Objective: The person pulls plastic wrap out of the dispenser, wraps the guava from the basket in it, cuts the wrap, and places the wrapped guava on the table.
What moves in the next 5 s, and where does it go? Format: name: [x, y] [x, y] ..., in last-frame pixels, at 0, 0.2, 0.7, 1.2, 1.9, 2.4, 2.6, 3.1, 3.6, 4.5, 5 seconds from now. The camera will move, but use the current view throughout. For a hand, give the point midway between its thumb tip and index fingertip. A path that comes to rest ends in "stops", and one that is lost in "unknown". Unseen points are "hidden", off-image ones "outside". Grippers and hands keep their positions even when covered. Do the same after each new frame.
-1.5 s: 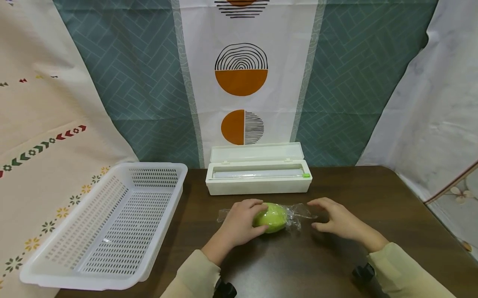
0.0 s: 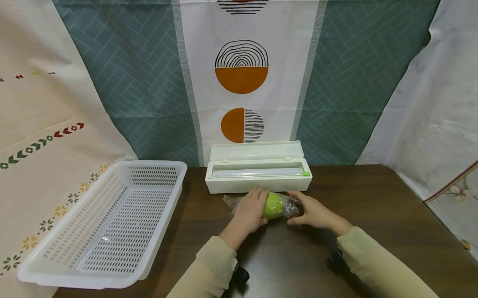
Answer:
right hand: [286, 207] [285, 208] [290, 212] [286, 202] [288, 198] [289, 195] [285, 202] [288, 209] [288, 204] [286, 204] [282, 205]

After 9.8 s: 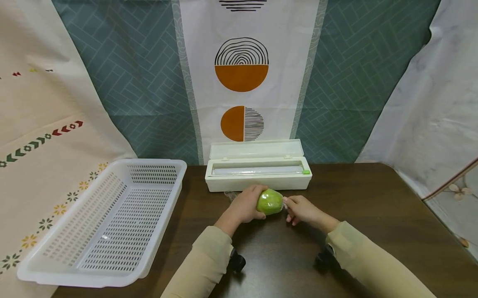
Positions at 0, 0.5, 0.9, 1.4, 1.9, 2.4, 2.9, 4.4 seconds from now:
left hand: [265, 202] [264, 201] [265, 201] [265, 203] [264, 200] [256, 200] [244, 201] [244, 200]
right hand: [283, 205] [281, 203] [283, 203] [282, 208] [278, 203] [265, 201] stops

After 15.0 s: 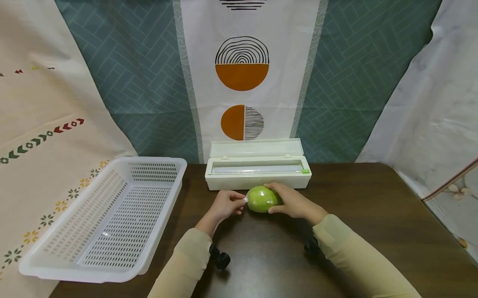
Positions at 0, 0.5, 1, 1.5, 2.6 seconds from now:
left hand: [244, 201] [244, 197] [247, 200] [254, 196] [248, 193]

